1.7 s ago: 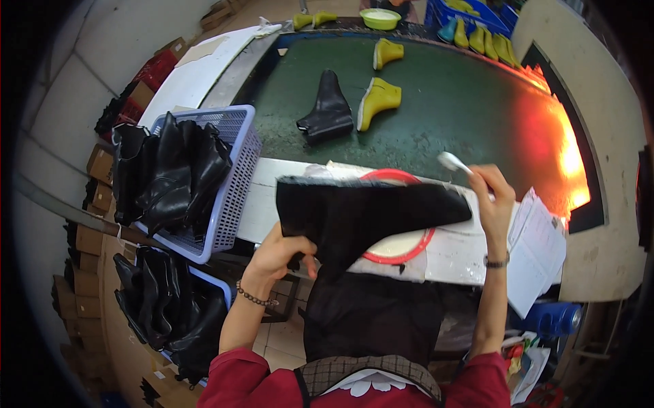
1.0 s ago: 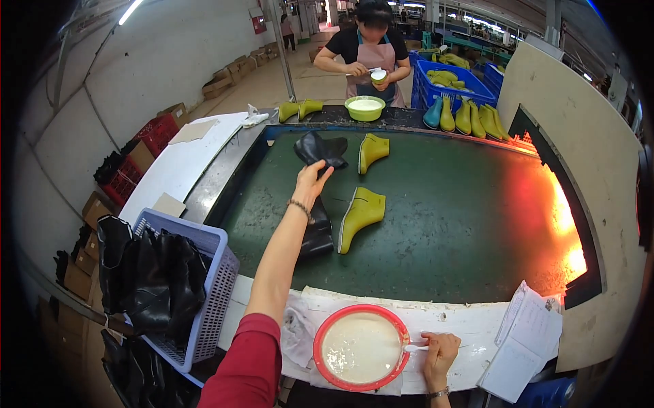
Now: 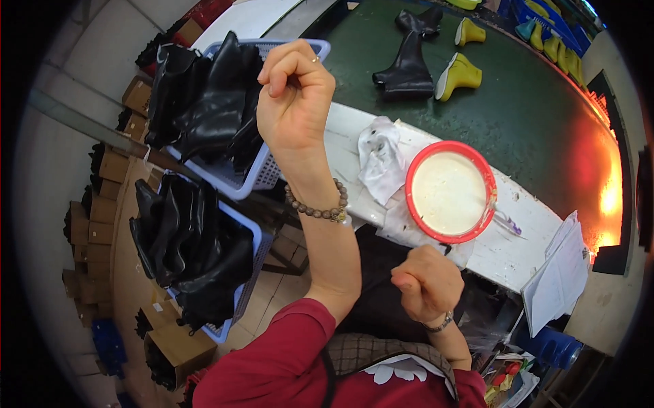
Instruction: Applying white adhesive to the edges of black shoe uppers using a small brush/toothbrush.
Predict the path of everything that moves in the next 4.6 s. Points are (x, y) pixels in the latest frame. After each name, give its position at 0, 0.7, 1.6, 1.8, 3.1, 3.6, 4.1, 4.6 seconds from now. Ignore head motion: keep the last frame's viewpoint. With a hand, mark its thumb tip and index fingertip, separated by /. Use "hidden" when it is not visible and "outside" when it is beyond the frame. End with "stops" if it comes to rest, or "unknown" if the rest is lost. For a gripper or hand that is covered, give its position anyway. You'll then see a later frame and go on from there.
left hand: (293, 63)/(285, 69) (249, 104)/(239, 121) (247, 113)/(243, 129) (249, 113)/(244, 129) (232, 122)/(237, 139) (243, 118)/(241, 135) (205, 138)/(215, 149) (229, 124)/(232, 140)
right hand: (383, 272)/(400, 267) (348, 252)/(372, 226) (360, 239)/(380, 208) (359, 236)/(377, 211) (352, 247)/(370, 225) (350, 254)/(363, 228) (351, 245)/(352, 237) (357, 251)/(355, 246)

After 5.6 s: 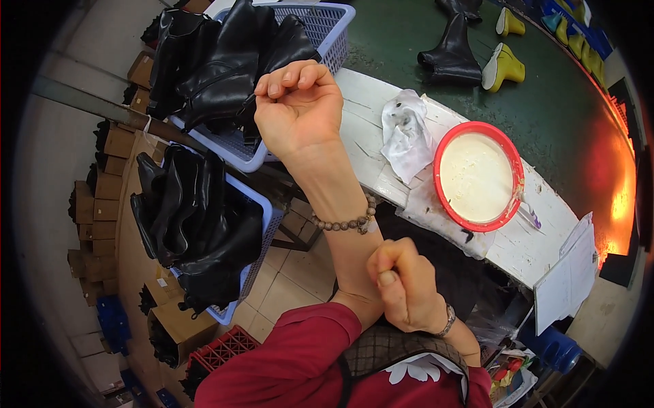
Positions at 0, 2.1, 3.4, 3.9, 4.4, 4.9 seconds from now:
right hand: (383, 267)/(384, 265) (367, 248)/(371, 223) (377, 250)/(381, 239) (379, 242)/(382, 235) (386, 249)/(389, 246) (369, 255)/(373, 248)

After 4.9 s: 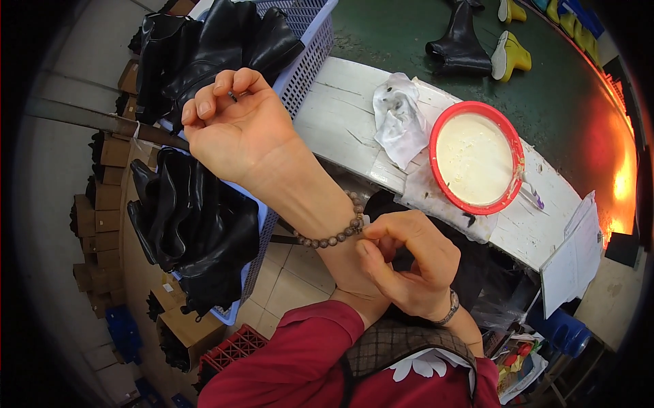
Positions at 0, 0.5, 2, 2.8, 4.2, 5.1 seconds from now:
left hand: (188, 104)/(188, 118) (157, 129)/(166, 140) (191, 102)/(193, 114) (353, 62)/(352, 72) (344, 70)/(350, 79) (334, 75)/(331, 83)
right hand: (369, 245)/(372, 238) (374, 233)/(382, 221) (397, 248)/(395, 255) (386, 225)/(390, 203) (403, 206)/(401, 191) (403, 211)/(404, 209)

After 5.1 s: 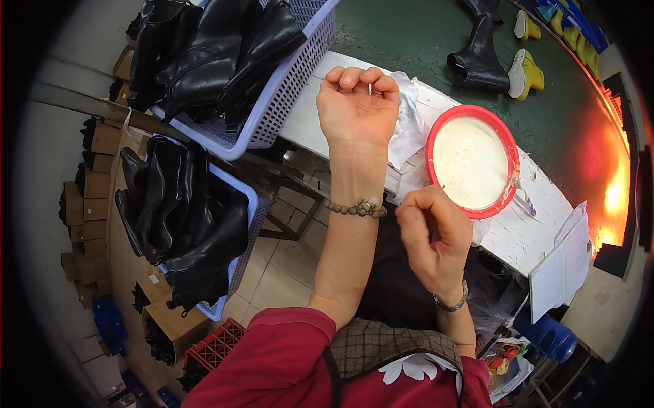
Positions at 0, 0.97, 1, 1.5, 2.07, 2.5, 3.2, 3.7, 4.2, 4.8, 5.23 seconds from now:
left hand: (337, 69)/(334, 77) (342, 71)/(339, 80) (342, 70)/(339, 79) (381, 30)/(408, 63) (358, 36)/(391, 60) (339, 54)/(358, 65) (338, 65)/(344, 70) (335, 57)/(349, 69) (315, 53)/(313, 63) (294, 54)/(286, 65) (285, 59)/(286, 69)
right hand: (400, 211)/(401, 209) (372, 226)/(378, 196) (371, 226)/(378, 197) (361, 241)/(359, 215) (365, 240)/(357, 214) (369, 235)/(369, 208) (397, 215)/(402, 207) (370, 228)/(373, 210) (358, 238)/(368, 207) (363, 223)/(365, 208) (368, 228)/(366, 218)

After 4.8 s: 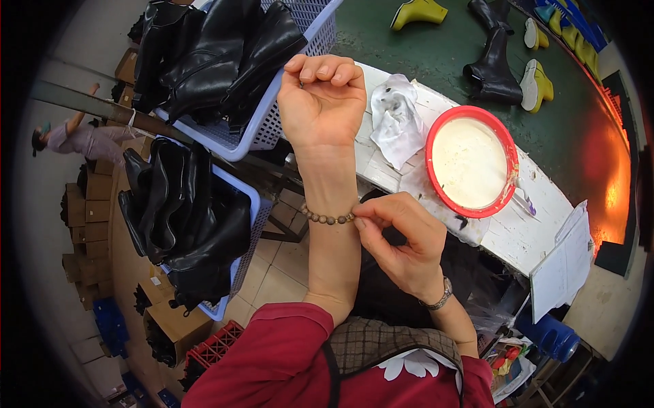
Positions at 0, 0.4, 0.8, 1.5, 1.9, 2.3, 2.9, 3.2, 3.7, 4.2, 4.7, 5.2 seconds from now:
white and purple toothbrush: (520, 195) (520, 195) (520, 195) (520, 195) (520, 195) (520, 195) (520, 195) (520, 195) (510, 189) (503, 183) (493, 205) (490, 202)
black shoe upper: (208, 61) (208, 61) (208, 61) (208, 61) (208, 61) (208, 61) (208, 61) (204, 42) (418, 224) (429, 263) (412, 243) (426, 216)
left hand: (295, 56)/(287, 68) (286, 61)/(287, 71) (282, 63)/(288, 72) (271, 66)/(270, 76) (265, 80)/(276, 91) (310, 61)/(311, 71) (231, 52)/(192, 27) (207, 33)/(180, 22) (377, 262)/(424, 210) (438, 291)/(453, 232) (438, 241)/(437, 223) (446, 189)/(444, 175)
right hand: (364, 221)/(365, 206) (368, 226)/(366, 216) (372, 228)/(367, 222) (365, 223)/(360, 214) (366, 219)/(363, 212) (377, 211)/(387, 206) (512, 204)/(519, 198) (515, 196)/(527, 184) (516, 199)/(520, 190) (511, 199)/(514, 193) (505, 210)/(514, 192) (500, 210)/(510, 197)

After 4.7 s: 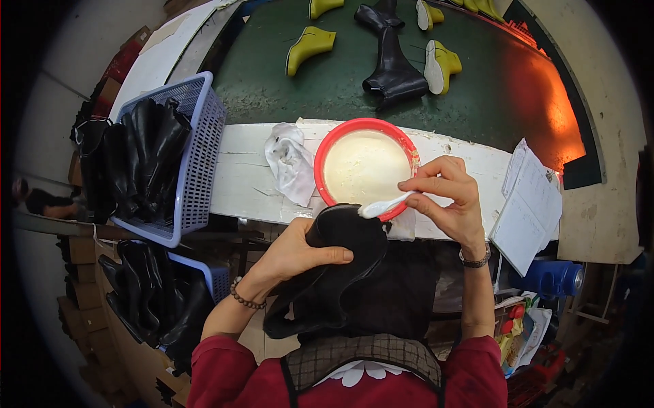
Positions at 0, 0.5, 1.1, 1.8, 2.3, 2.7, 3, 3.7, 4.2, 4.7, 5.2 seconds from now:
white and purple toothbrush: (393, 202) (387, 202) (318, 188) (326, 189) (413, 175) (406, 136) (402, 181) (403, 170) (377, 208) (383, 199) (414, 170)
black shoe upper: (332, 265) (316, 243) (286, 142) (291, 137) (304, 163) (346, 197) (331, 190) (331, 165) (306, 133) (291, 115) (288, 190)
left hand: (351, 256)/(351, 239) (326, 213)/(325, 200) (256, 121)/(251, 108) (306, 200)/(259, 142) (299, 222)/(274, 171) (314, 251)/(316, 200) (312, 249)/(302, 199) (323, 235)/(297, 179) (315, 197)/(272, 144) (295, 177)/(260, 132) (253, 233)/(265, 200)
right hand: (408, 201)/(408, 182) (400, 205)/(404, 189) (289, 234)/(300, 171) (302, 208)/(297, 190) (428, 177)/(431, 170) (426, 151)/(427, 141) (422, 184)/(425, 170) (420, 181)/(421, 167) (397, 212)/(400, 195) (401, 207)/(401, 196) (426, 182)/(430, 171)

